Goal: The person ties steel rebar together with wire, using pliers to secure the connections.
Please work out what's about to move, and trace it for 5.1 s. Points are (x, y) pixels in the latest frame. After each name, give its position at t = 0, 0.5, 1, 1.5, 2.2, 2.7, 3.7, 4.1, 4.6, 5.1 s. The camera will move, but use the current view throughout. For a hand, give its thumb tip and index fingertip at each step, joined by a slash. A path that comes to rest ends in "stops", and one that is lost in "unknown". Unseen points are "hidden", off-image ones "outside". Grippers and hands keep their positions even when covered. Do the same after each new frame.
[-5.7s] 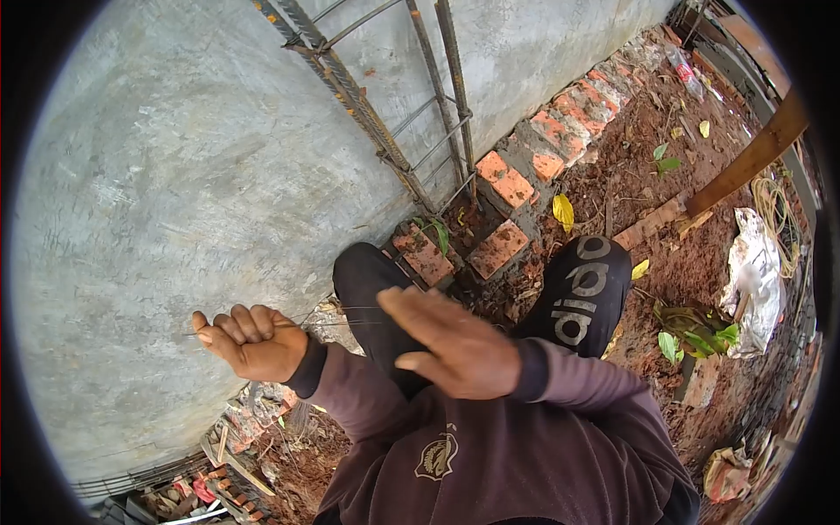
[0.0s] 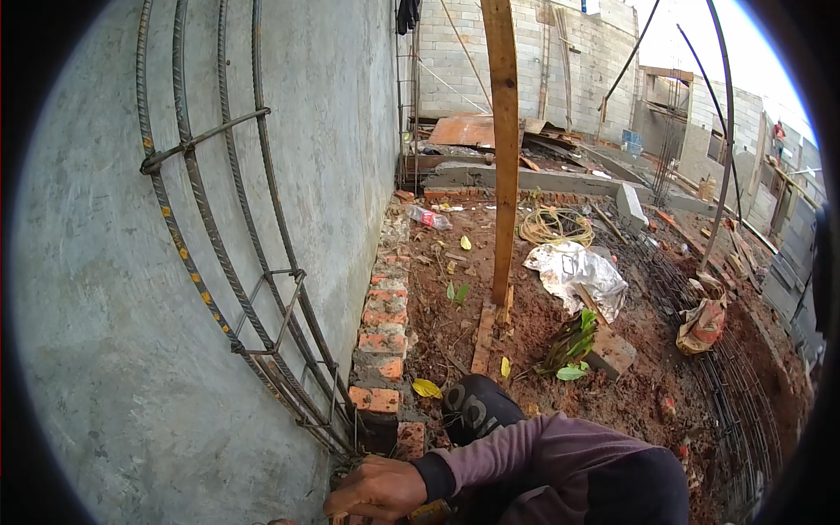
thin metal tie wire: hidden (300, 460) (323, 479) (339, 447) (368, 446) (383, 430) (378, 429) (398, 419) (388, 420) (394, 417)

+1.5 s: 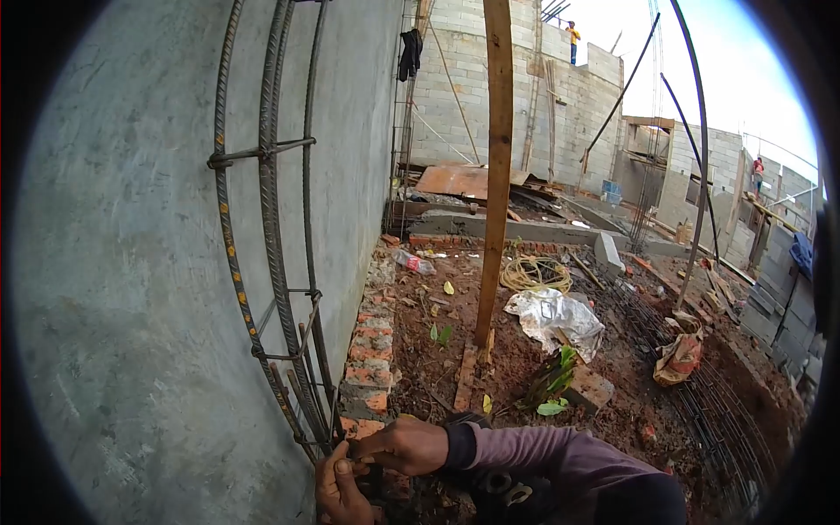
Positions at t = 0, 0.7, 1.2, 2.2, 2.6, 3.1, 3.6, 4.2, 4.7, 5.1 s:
thin metal tie wire: (349, 454) (377, 453) (389, 441) (383, 440) (401, 433) (391, 434) (397, 431) (380, 429) (386, 426) (376, 394)
left hand: (341, 459)/(339, 443) (367, 454)/(366, 449) (383, 445)/(382, 439) (380, 442)/(384, 444) (397, 437)/(397, 439) (381, 435)/(387, 437) (385, 430)/(387, 432) (366, 433)/(370, 434) (376, 428)/(377, 432) (372, 410)/(365, 408)
right hand: (376, 459)/(365, 458) (391, 456)/(387, 454) (404, 448)/(400, 445) (400, 443)/(396, 442) (415, 436)/(410, 432) (410, 436)/(405, 432) (416, 434)/(409, 430) (401, 427)/(388, 423) (404, 428)/(397, 429) (395, 387)/(385, 388)

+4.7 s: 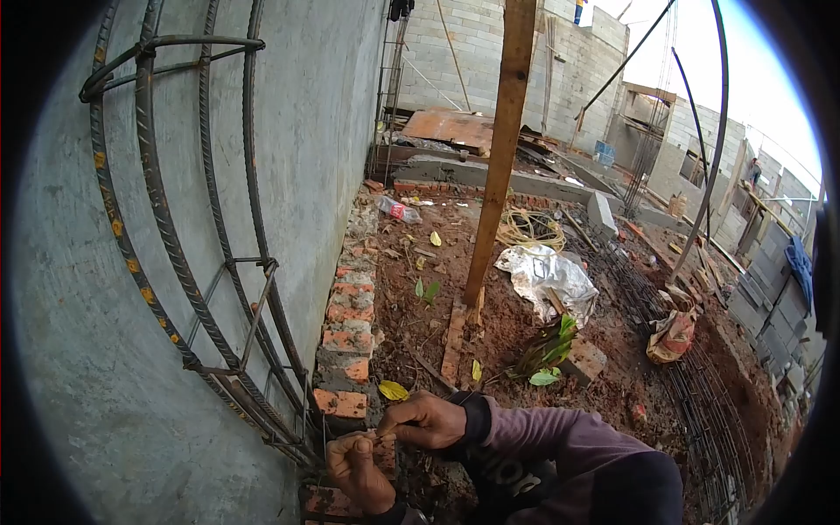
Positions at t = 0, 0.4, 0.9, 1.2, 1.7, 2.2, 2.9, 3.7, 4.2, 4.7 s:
thin metal tie wire: (370, 433) (356, 388) (326, 364) (303, 376) hidden hidden hidden hidden hidden hidden
left hand: (357, 439)/(360, 440) (352, 409)/(343, 403) (347, 392)/(338, 394) (318, 415)/(306, 413) (316, 413)/(308, 415) (305, 418)/(297, 419) (305, 432)/(305, 436) (299, 426)/(303, 437) (302, 424)/(298, 433) (302, 439)/(296, 441)
right hand: (393, 435)/(384, 436) (379, 380)/(367, 380) (332, 335)/(324, 341) (317, 356)/(311, 363) (319, 389)/(310, 395) (312, 403)/(300, 407) (309, 401)/(303, 408) (313, 402)/(304, 404) (315, 409)/(298, 410) (313, 410)/(297, 410)

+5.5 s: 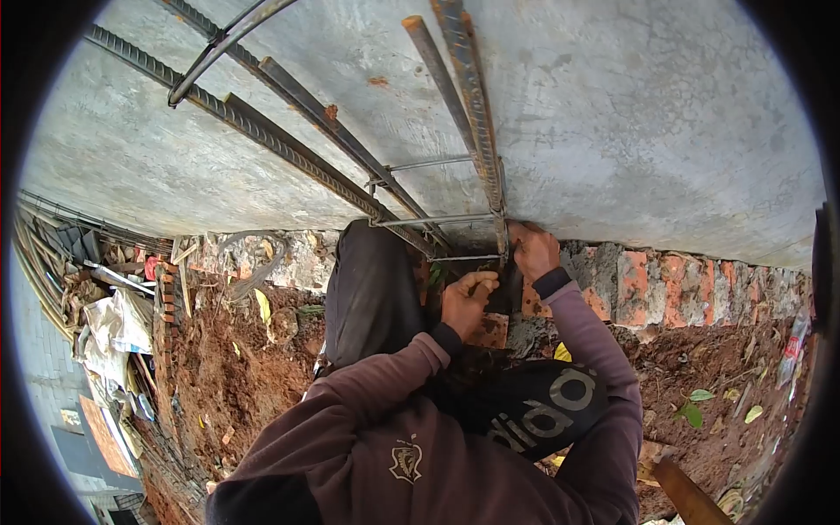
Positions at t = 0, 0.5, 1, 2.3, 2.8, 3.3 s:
left hand: (489, 277)/(493, 271) (488, 226)/(487, 225) (479, 233)/(485, 231) (484, 248)/(485, 233) (487, 237)/(491, 238) (495, 243)/(498, 240)
right hand: (522, 243)/(509, 224) (524, 240)/(512, 229) (543, 251)/(535, 235) (519, 244)/(513, 234) (514, 245)/(509, 238) (523, 251)/(516, 243)

